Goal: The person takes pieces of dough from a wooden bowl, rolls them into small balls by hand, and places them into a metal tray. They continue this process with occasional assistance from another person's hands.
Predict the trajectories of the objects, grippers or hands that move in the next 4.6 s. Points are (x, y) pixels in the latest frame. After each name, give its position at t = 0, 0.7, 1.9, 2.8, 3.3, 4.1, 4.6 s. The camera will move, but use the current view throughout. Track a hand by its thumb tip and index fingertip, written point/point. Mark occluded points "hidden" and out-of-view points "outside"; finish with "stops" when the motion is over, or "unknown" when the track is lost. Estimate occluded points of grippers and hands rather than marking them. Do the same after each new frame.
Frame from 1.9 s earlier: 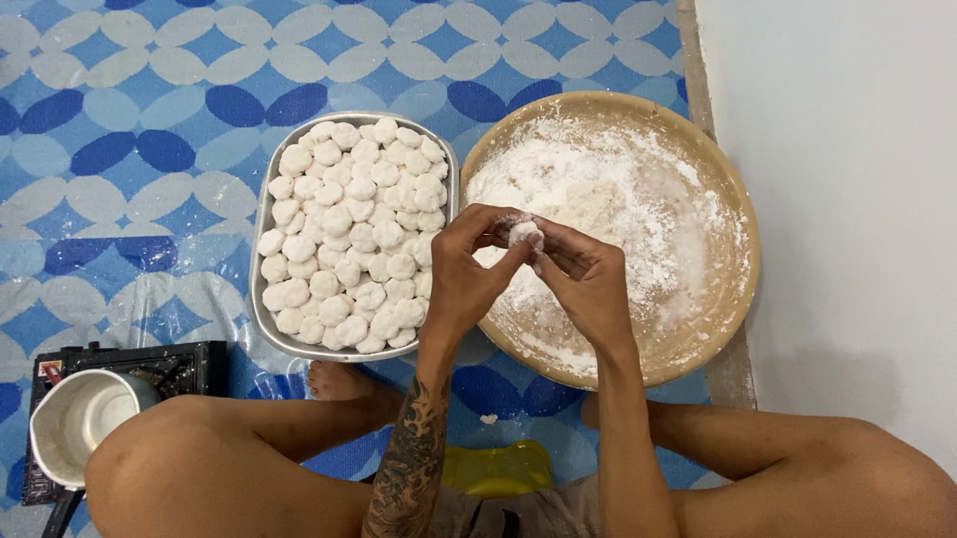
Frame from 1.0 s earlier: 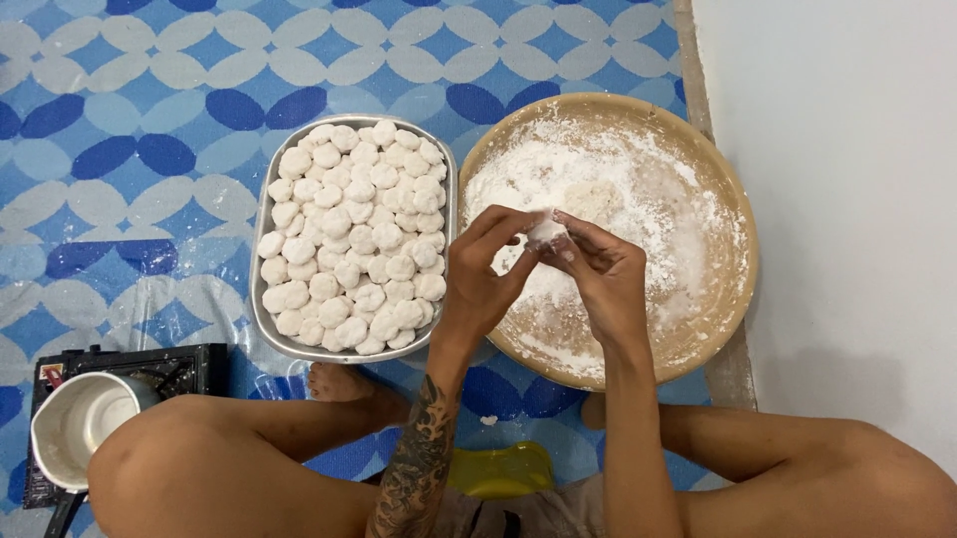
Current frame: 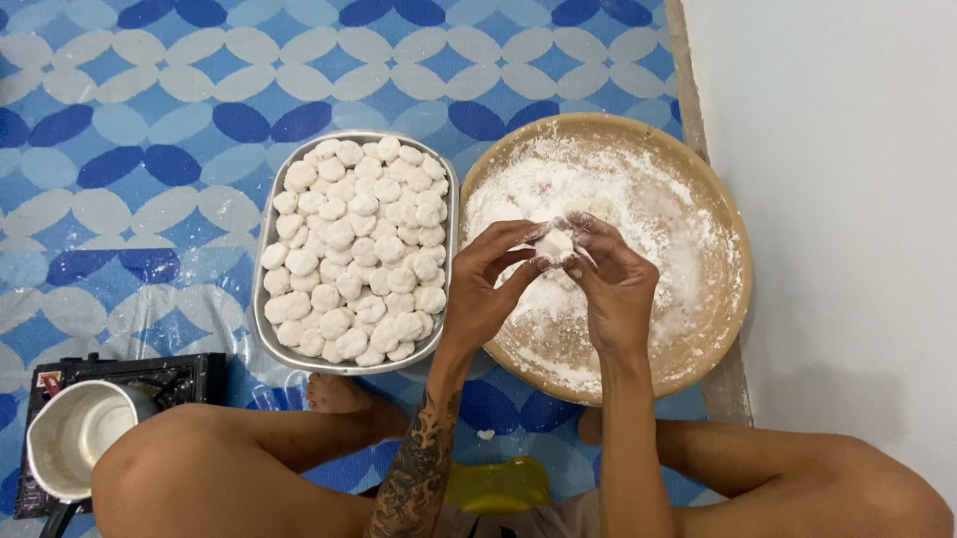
left hand: (550, 263)/(544, 227) (538, 258)/(537, 244) (541, 254)/(542, 239) (544, 260)/(535, 246) (540, 253)/(533, 224) (541, 253)/(533, 224) (552, 252)/(551, 229)
right hand: (561, 259)/(575, 239) (559, 266)/(581, 245) (539, 274)/(557, 235) (558, 270)/(580, 247) (565, 262)/(587, 242) (571, 261)/(581, 243) (576, 258)/(579, 246)

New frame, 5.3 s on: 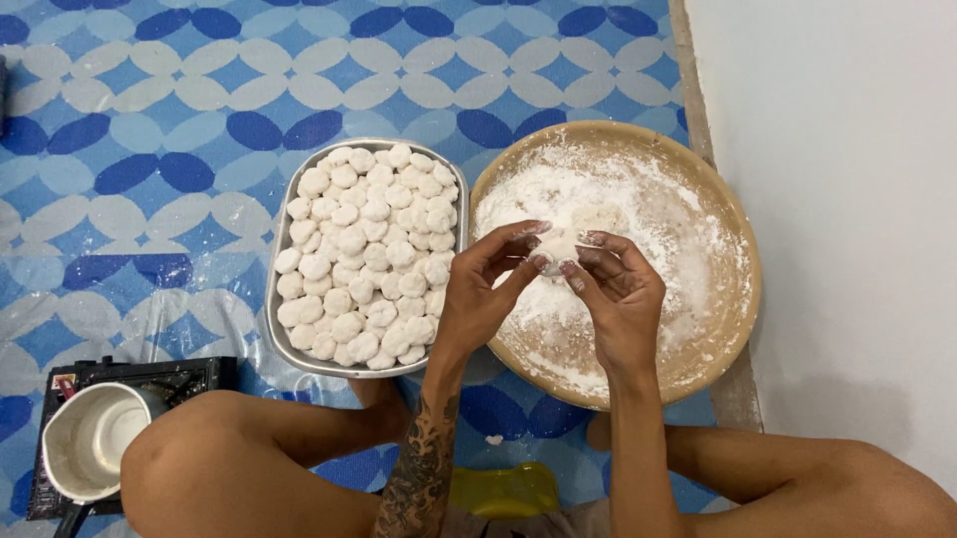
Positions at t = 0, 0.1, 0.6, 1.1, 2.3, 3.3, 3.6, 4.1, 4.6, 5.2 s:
small floured dough ball: (558, 248) (556, 253) (524, 256) (544, 208) (528, 202) (516, 218) (533, 229) (549, 230) (542, 234) (538, 250)
left hand: (550, 260)/(545, 227) (548, 261)/(550, 235) (524, 258)/(521, 236) (491, 251)/(486, 228) (498, 242)/(499, 227) (509, 227)/(508, 202) (525, 230)/(521, 224) (536, 244)/(532, 220) (530, 240)/(521, 214) (529, 258)/(530, 230)
right hand: (566, 270)/(589, 242) (564, 267)/(585, 246) (532, 266)/(545, 243) (547, 212)/(548, 198) (520, 217)/(527, 201) (518, 234)/(528, 207) (541, 238)/(548, 221) (556, 243)/(577, 222) (545, 259)/(568, 232) (538, 263)/(554, 244)

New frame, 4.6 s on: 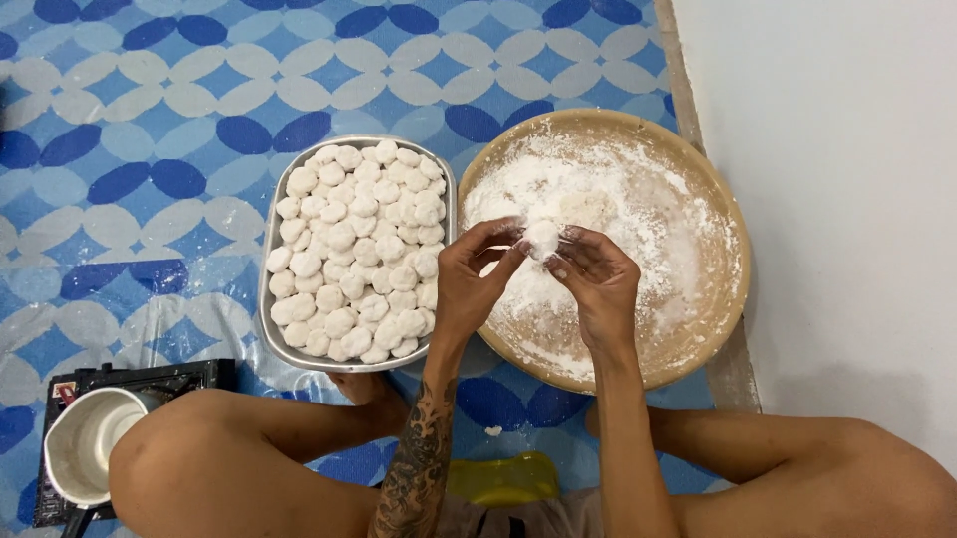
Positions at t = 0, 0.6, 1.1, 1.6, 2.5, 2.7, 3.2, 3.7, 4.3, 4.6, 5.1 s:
small floured dough ball: (541, 239) (537, 254) (537, 256) (544, 254) (542, 253) (544, 258) (542, 260) (539, 263) (545, 265) (539, 262) (534, 254)
left hand: (529, 246)/(519, 220) (529, 264)/(529, 236) (535, 266)/(530, 241) (533, 264)/(529, 245) (534, 270)/(529, 252) (531, 267)/(522, 248) (528, 269)/(524, 255) (530, 268)/(526, 251) (533, 269)/(526, 256) (525, 269)/(517, 257) (520, 257)/(514, 244)
right hand: (545, 263)/(567, 235) (539, 267)/(553, 248) (553, 261)/(563, 243) (556, 265)/(569, 248) (549, 270)/(559, 247) (553, 270)/(569, 248) (547, 273)/(562, 254) (549, 273)/(557, 255) (557, 271)/(567, 257) (549, 270)/(558, 252) (541, 269)/(553, 252)

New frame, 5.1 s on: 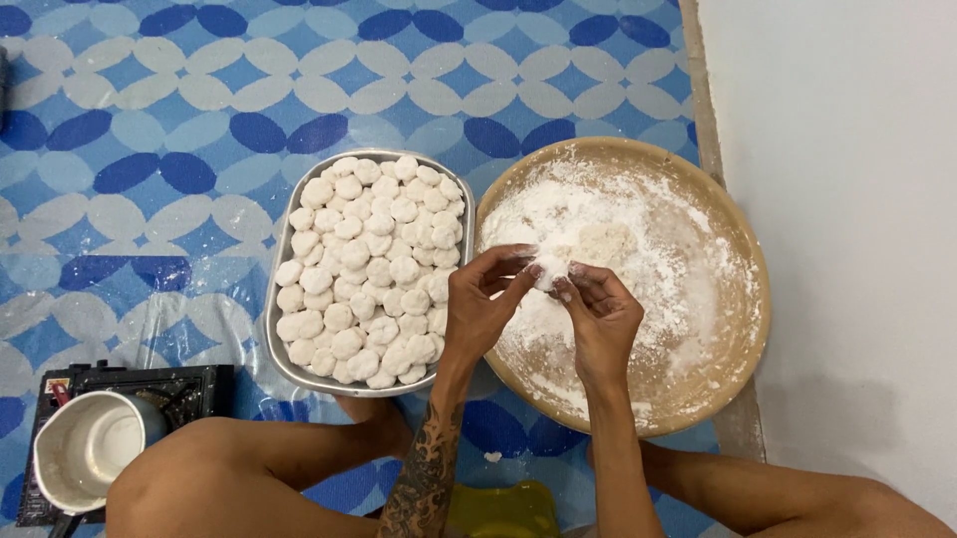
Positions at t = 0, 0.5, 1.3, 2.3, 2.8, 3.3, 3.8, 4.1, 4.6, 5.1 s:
small floured dough ball: (552, 267) (560, 267) (554, 273) (556, 268) (554, 266) (493, 250) (439, 258) (427, 260) (438, 253) hidden
left hand: (539, 270)/(533, 255) (549, 276)/(543, 259) (545, 275)/(541, 266) (551, 278)/(545, 246) (552, 282)/(546, 247) (486, 264)/(476, 230) (436, 269)/(430, 241) (411, 255)/(408, 242) (433, 260)/(431, 234) (572, 319)/(582, 286)
right hand: (557, 282)/(570, 266) (566, 285)/(581, 265) (552, 288)/(570, 266) (561, 283)/(578, 261) (565, 277)/(584, 254) (497, 266)/(510, 249) (448, 263)/(455, 247) (430, 260)/(441, 240) (461, 270)/(456, 252) (624, 240)/(626, 225)

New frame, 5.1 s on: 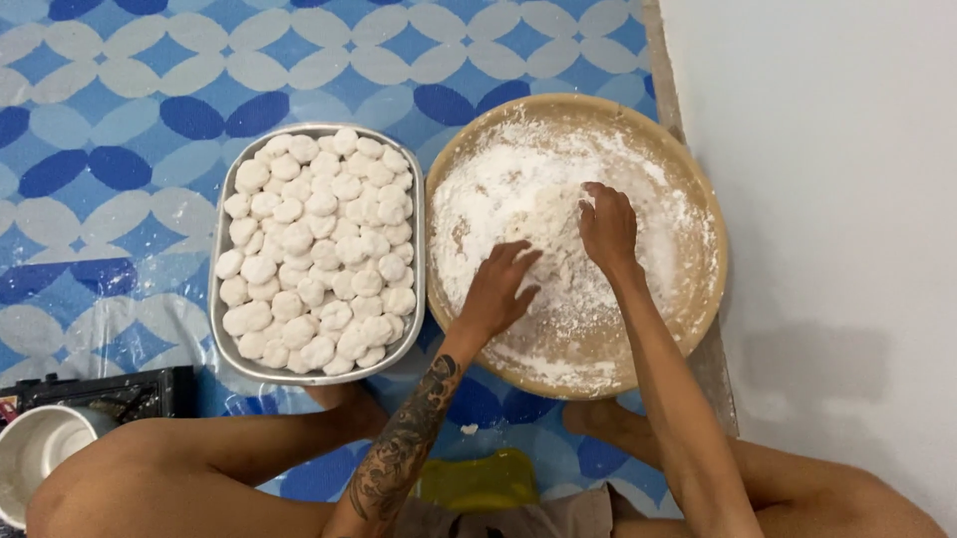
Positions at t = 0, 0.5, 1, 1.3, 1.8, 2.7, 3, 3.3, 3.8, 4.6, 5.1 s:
small floured dough piece: hidden hidden (580, 204) (595, 199) (585, 216) (638, 168) (579, 167) (495, 214) (480, 206) (494, 182) (492, 181)
left hand: (535, 288)/(542, 252) (537, 299)/(544, 268) (536, 304)/(541, 278) (536, 302)/(540, 276) (535, 304)/(542, 276) (537, 300)/(544, 273) (543, 272)/(543, 242) (482, 235)/(475, 212) (455, 226)/(448, 205) (444, 227)/(434, 202) (447, 227)/(438, 206)
right hand: (583, 202)/(585, 186) (566, 211)/(573, 197) (572, 209)/(571, 198) (590, 200)/(592, 184) (589, 228)/(579, 206) (643, 172)/(650, 146) (582, 192)/(586, 151) (493, 215)/(495, 186) (486, 204)/(484, 189) (489, 187)/(489, 182) (492, 195)/(490, 177)

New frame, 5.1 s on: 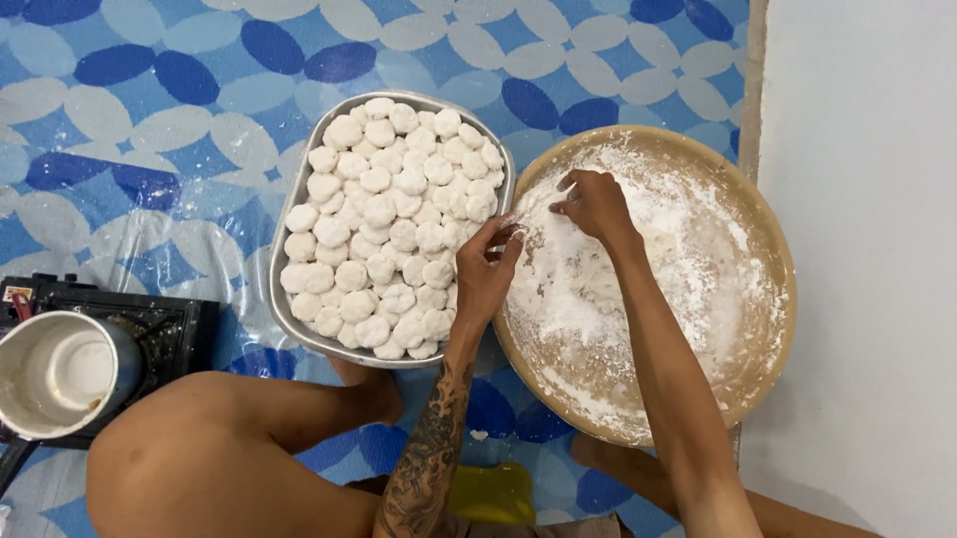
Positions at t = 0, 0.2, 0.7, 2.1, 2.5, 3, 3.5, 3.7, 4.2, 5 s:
small floured dough piece: (562, 196) (564, 194) (560, 195) (564, 202) (551, 220) (562, 220) (555, 218) (548, 222) (549, 225) (600, 279)
left hand: (521, 239)/(517, 214) (517, 236)/(514, 211) (517, 235)/(515, 209) (520, 231)/(518, 211) (520, 229)/(518, 209) (525, 229)/(524, 208) (528, 240)/(529, 221) (528, 240)/(529, 218) (539, 239)/(538, 202) (598, 285)/(604, 255)
right hand: (558, 211)/(560, 191) (553, 203)/(563, 193) (553, 209)/(562, 186) (558, 216)/(563, 199) (555, 230)/(549, 210) (556, 232)/(563, 212) (555, 220)/(557, 214) (547, 229)/(552, 221) (564, 232)/(563, 215) (607, 283)/(609, 265)

